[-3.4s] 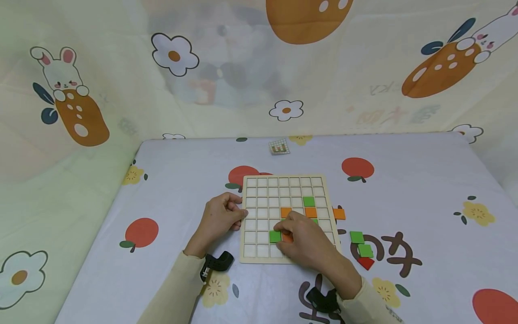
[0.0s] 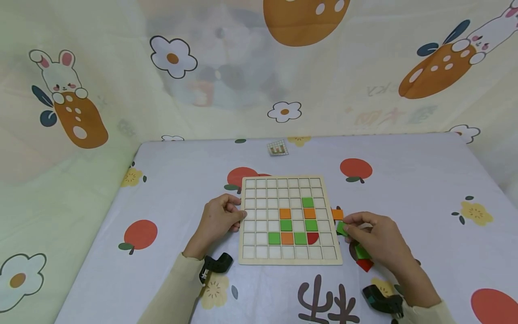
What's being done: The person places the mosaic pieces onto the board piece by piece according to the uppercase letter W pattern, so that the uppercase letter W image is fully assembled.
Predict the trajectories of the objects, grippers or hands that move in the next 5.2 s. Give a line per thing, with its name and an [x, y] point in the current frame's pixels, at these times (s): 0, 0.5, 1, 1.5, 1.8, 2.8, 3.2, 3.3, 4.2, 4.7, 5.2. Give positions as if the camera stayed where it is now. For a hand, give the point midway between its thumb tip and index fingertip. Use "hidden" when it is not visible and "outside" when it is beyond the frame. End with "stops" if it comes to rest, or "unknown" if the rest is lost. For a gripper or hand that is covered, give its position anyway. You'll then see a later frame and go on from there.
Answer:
green square tile: [342, 229] [340, 224] [338, 219] [312, 207] [299, 204] [269, 198] [265, 201] [265, 201] [261, 203] stops
right hand: [349, 224] [347, 222] [343, 220] [318, 208] [307, 204] [276, 198] [273, 199] [272, 199] [269, 202] stops

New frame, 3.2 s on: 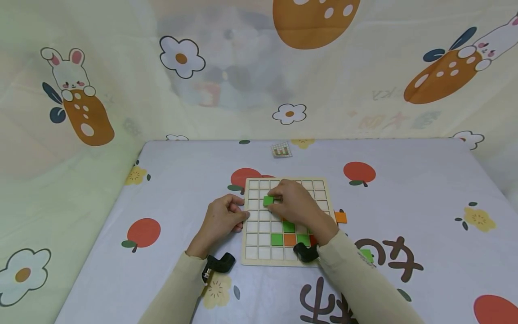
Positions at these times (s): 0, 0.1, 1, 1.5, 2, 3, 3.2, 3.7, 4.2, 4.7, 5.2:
right hand: [276, 200] [275, 200] [272, 203] [272, 203] [272, 203] [312, 201] [328, 205] [345, 215] stops

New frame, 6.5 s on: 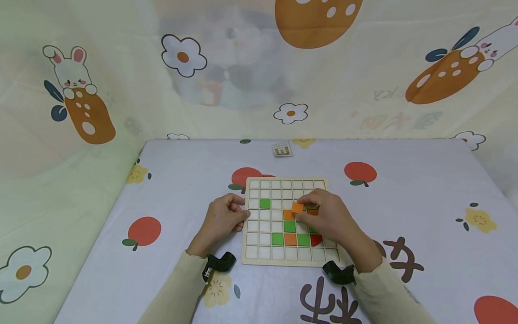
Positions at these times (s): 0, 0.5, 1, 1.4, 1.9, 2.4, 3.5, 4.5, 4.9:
orange square tile: [297, 208] [283, 208] [271, 212] [267, 213] stops
right hand: [304, 208] [290, 209] [279, 211] [276, 212] [275, 212] [273, 212] [279, 210] [360, 233] [367, 248]

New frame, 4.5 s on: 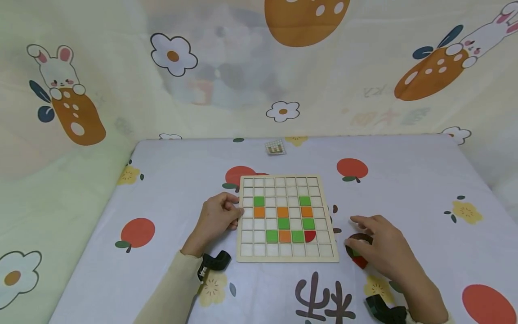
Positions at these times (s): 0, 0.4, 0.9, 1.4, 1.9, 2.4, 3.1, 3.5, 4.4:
green square tile: [356, 253] [358, 247] [350, 246] [345, 245] [343, 243] [336, 234] [289, 226] [272, 225] [262, 223]
right hand: [353, 229] [360, 243] [353, 243] [348, 241] [349, 242] [341, 235] [298, 227] [281, 225] [270, 223]

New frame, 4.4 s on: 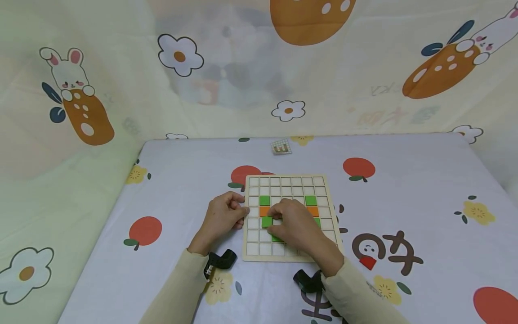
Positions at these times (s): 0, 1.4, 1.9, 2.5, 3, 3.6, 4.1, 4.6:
red quarter-circle tile: [368, 262] [368, 262] [368, 262] hidden hidden [380, 266] [380, 276] [364, 263]
right hand: [276, 222] [274, 223] [281, 219] [329, 228] [367, 249] [372, 262] [379, 274] [365, 262]

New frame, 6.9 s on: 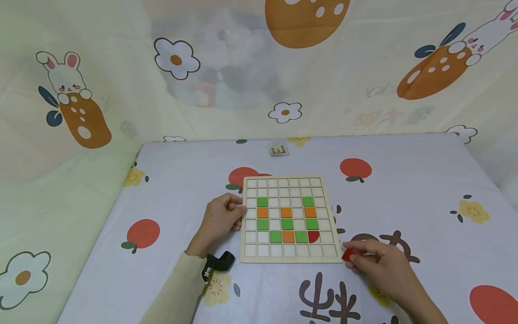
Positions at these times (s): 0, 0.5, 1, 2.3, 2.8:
red quarter-circle tile: [348, 256] [342, 254] [331, 249] [331, 259] [331, 260]
right hand: [351, 249] [347, 252] [343, 245] [335, 262] [334, 259]

